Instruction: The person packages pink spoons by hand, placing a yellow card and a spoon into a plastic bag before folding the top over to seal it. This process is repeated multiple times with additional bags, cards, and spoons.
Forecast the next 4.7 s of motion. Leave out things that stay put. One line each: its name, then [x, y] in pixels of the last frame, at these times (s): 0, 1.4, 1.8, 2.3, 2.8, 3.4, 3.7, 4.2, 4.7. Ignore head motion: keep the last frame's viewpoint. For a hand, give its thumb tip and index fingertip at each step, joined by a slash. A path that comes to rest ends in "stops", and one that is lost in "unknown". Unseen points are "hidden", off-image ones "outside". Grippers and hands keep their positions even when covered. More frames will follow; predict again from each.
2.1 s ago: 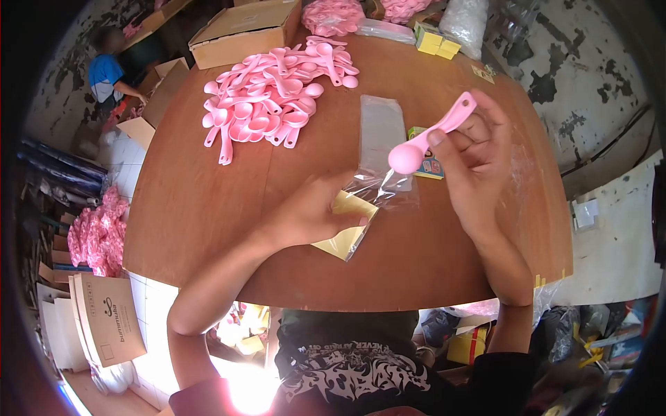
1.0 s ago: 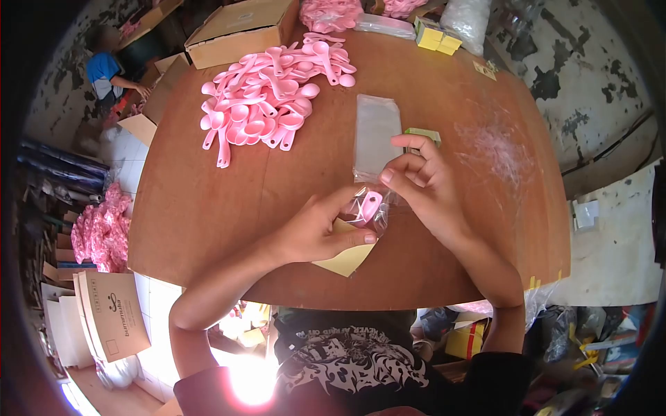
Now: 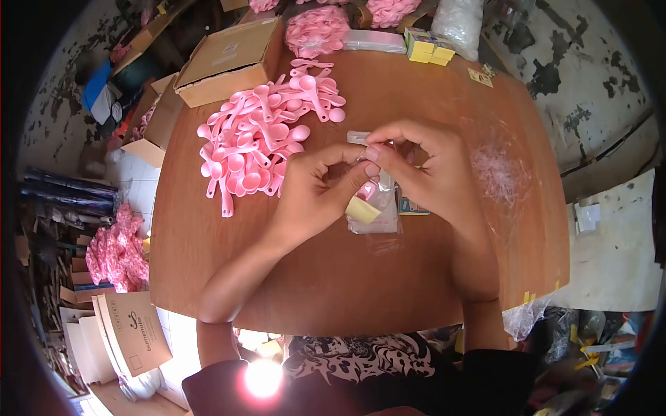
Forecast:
pink plastic spoon: [364, 194] [378, 217] [351, 240] [346, 235] [345, 235] hidden hidden hidden hidden
yellow-backed card: [362, 210] [371, 230] [350, 266] [346, 263] [345, 262] hidden hidden hidden hidden
clear plastic bag: [367, 191] [380, 210] [349, 245] [346, 248] [345, 249] hidden hidden hidden hidden
clear plastic bag: hidden hidden hidden hidden hidden hidden hidden [366, 190] [355, 214]
left hand: [368, 166]/[376, 152] [373, 192]/[385, 170] [332, 227]/[338, 217] [325, 222]/[333, 212] [326, 231]/[333, 227] [235, 356]/[241, 334] [268, 309]/[271, 292] outside [344, 259]/[357, 252]
right hand: [374, 152]/[371, 143] [414, 213]/[411, 184] [363, 223]/[359, 221] [366, 218]/[361, 212] [368, 228]/[360, 224] [388, 216]/[386, 209] [381, 230]/[383, 223] [379, 226]/[379, 222] [371, 243]/[374, 237]

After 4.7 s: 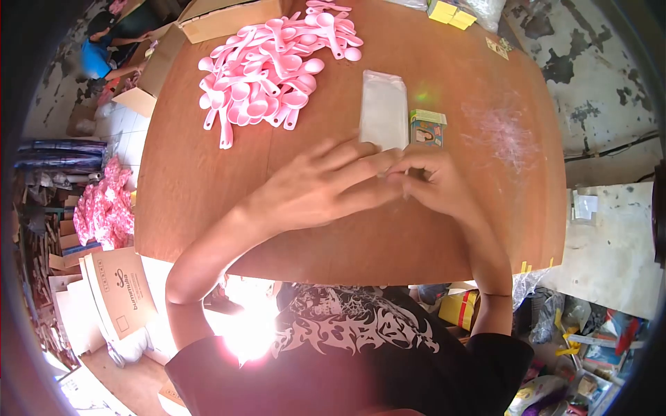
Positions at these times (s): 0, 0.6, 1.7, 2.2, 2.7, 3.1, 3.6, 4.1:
pink plastic spoon: [349, 52] [349, 52] [349, 52] [349, 52] [349, 52] [349, 52] [367, 78] [393, 119]
yellow-backed card: [427, 132] [426, 142] [389, 159] [378, 180] [349, 210] [319, 202] [302, 217] [304, 211]
clear plastic bag: [369, 150] [353, 178] [362, 202] [359, 197] [354, 204] [334, 186] [320, 196] [322, 188]
left hand: [363, 189]/[380, 181] [348, 162]/[351, 143] [357, 202]/[370, 136] [371, 182]/[375, 114] [375, 174]/[386, 150] [355, 183]/[357, 145] [335, 198]/[344, 169] [341, 192]/[348, 155]
right hand: [388, 178]/[392, 173] [434, 166]/[434, 154] [431, 141]/[426, 137] [404, 164]/[403, 159] [385, 195]/[376, 180] [361, 172]/[349, 164] [330, 43]/[341, 41] [422, 98]/[413, 95]

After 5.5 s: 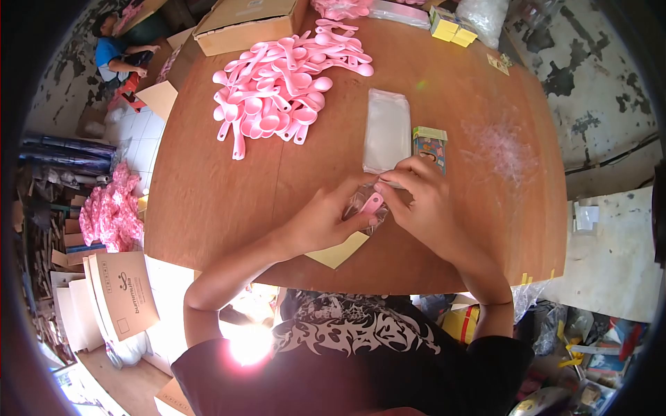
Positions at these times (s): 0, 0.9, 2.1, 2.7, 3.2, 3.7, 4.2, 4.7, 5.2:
pink plastic spoon: [366, 211] [357, 214] [370, 215] [370, 201] [371, 204] [374, 202] [375, 198] [375, 198] [356, 241]
yellow-backed card: [338, 245] [336, 243] [353, 233] [357, 222] [355, 217] [363, 229] [363, 225] [364, 225] [332, 261]
clear plastic bag: [355, 224] [351, 222] [368, 203] [363, 198] [361, 195] [363, 203] [364, 211] [365, 212] [338, 251]
left hand: [372, 216]/[373, 179] [355, 188]/[363, 182] [351, 201]/[359, 180] [352, 191]/[356, 170] [360, 217]/[359, 165] [360, 194]/[360, 170] [351, 188]/[356, 173] [343, 193]/[353, 184] [328, 249]/[332, 226]
right hand: [381, 183]/[386, 178] [378, 188]/[384, 183] [476, 162]/[473, 154] [377, 183]/[374, 167] [373, 172]/[377, 170] [380, 186]/[375, 184] [385, 186]/[380, 179] [392, 192]/[382, 189] [383, 215]/[385, 201]

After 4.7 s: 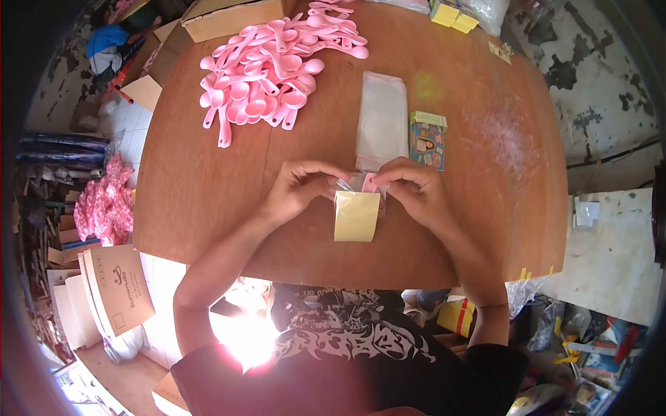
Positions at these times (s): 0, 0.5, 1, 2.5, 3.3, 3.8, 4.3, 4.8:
pink plastic spoon: [368, 187] [346, 233] hidden hidden hidden hidden hidden hidden
yellow-backed card: [356, 216] [321, 257] [248, 318] hidden hidden hidden hidden hidden
clear plastic bag: [358, 203] [327, 246] [242, 312] hidden hidden hidden hidden hidden
pink plastic spoon: [347, 48] [347, 48] [347, 48] [347, 48] [347, 48] [347, 48] [347, 48] [336, 36]
yellow-backed card: [427, 146] [427, 146] [427, 146] [434, 149] [377, 199] [368, 209] [316, 212] [308, 199]
clear plastic bag: hidden [387, 128] [384, 127] [339, 183] [352, 200] [365, 205] [331, 192] [319, 174]
left hand: [334, 182]/[345, 173] [316, 244]/[320, 218] [236, 328]/[240, 286] [336, 171]/[332, 135] [377, 195]/[382, 148] [389, 190]/[399, 151] [343, 198]/[354, 151] [335, 184]/[341, 141]
right hand: [387, 182]/[376, 178] [377, 206]/[379, 191] [393, 151]/[398, 150] [457, 157]/[459, 151] [406, 189]/[409, 180] [385, 210]/[381, 202] [364, 67]/[365, 67] [344, 41]/[346, 42]

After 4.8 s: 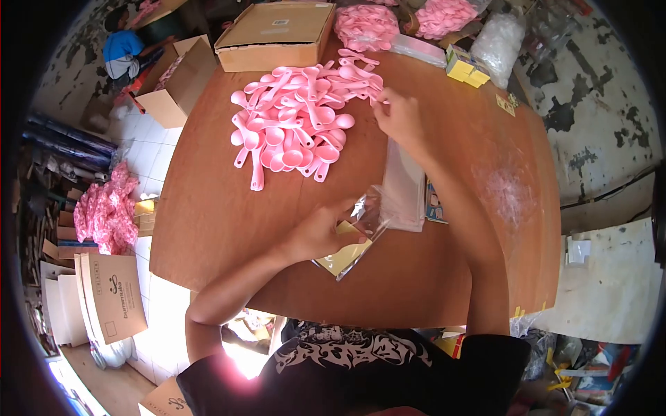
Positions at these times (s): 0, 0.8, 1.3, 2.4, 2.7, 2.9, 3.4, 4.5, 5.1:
pink plastic spoon: [369, 96] [419, 201] [408, 230] [401, 281] [401, 279] [407, 285] [405, 248] [393, 246] [388, 241]
yellow-backed card: [343, 252] [365, 258] [389, 252] [386, 293] [373, 300] [391, 295] [390, 260] [376, 267] [375, 261]
clear plastic bag: [355, 231] [379, 240] [402, 236] [404, 271] [395, 276] [413, 274] [404, 236] [383, 241] [380, 232]
left hand: [366, 239]/[372, 201] [383, 249]/[391, 209] [404, 253]/[404, 196] [408, 258]/[417, 234] [400, 267]/[409, 246] [412, 272]/[429, 251] [394, 231]/[395, 215] [389, 273]/[393, 254] [391, 266]/[390, 250]
right hand: [377, 103]/[379, 103] [426, 193]/[438, 167] [432, 208]/[423, 200] [425, 243]/[428, 236] [425, 247]/[426, 243] [439, 248]/[442, 245] [501, 180]/[504, 171] [465, 233]/[449, 230] [515, 195]/[513, 188]

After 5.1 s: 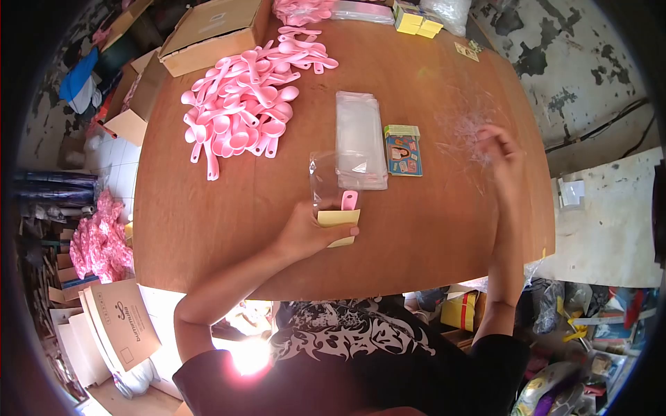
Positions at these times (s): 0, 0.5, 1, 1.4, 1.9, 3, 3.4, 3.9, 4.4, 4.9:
clear plastic bag: [337, 196] [336, 199] [331, 214] [330, 214] [326, 213] hidden hidden hidden hidden hidden
clear plastic bag: hidden hidden hidden hidden [354, 134] [355, 138] [350, 150] [355, 155] [291, 165] [334, 180]
left hand: [355, 230]/[352, 213] [339, 205]/[338, 194] [314, 186]/[319, 178] [308, 191]/[319, 187] [311, 193]/[318, 187] [209, 338]/[179, 301] [314, 204]/[329, 182] [331, 165]/[335, 157] [269, 142]/[297, 137] [341, 189]/[342, 157]
right hand: [483, 133]/[479, 126] [352, 188]/[348, 187] [356, 189]/[351, 187] [358, 193]/[350, 190] [344, 204]/[346, 189] [359, 195]/[362, 165] [366, 217]/[364, 178] [376, 195]/[372, 157] [415, 173]/[416, 162] [432, 154]/[424, 151]

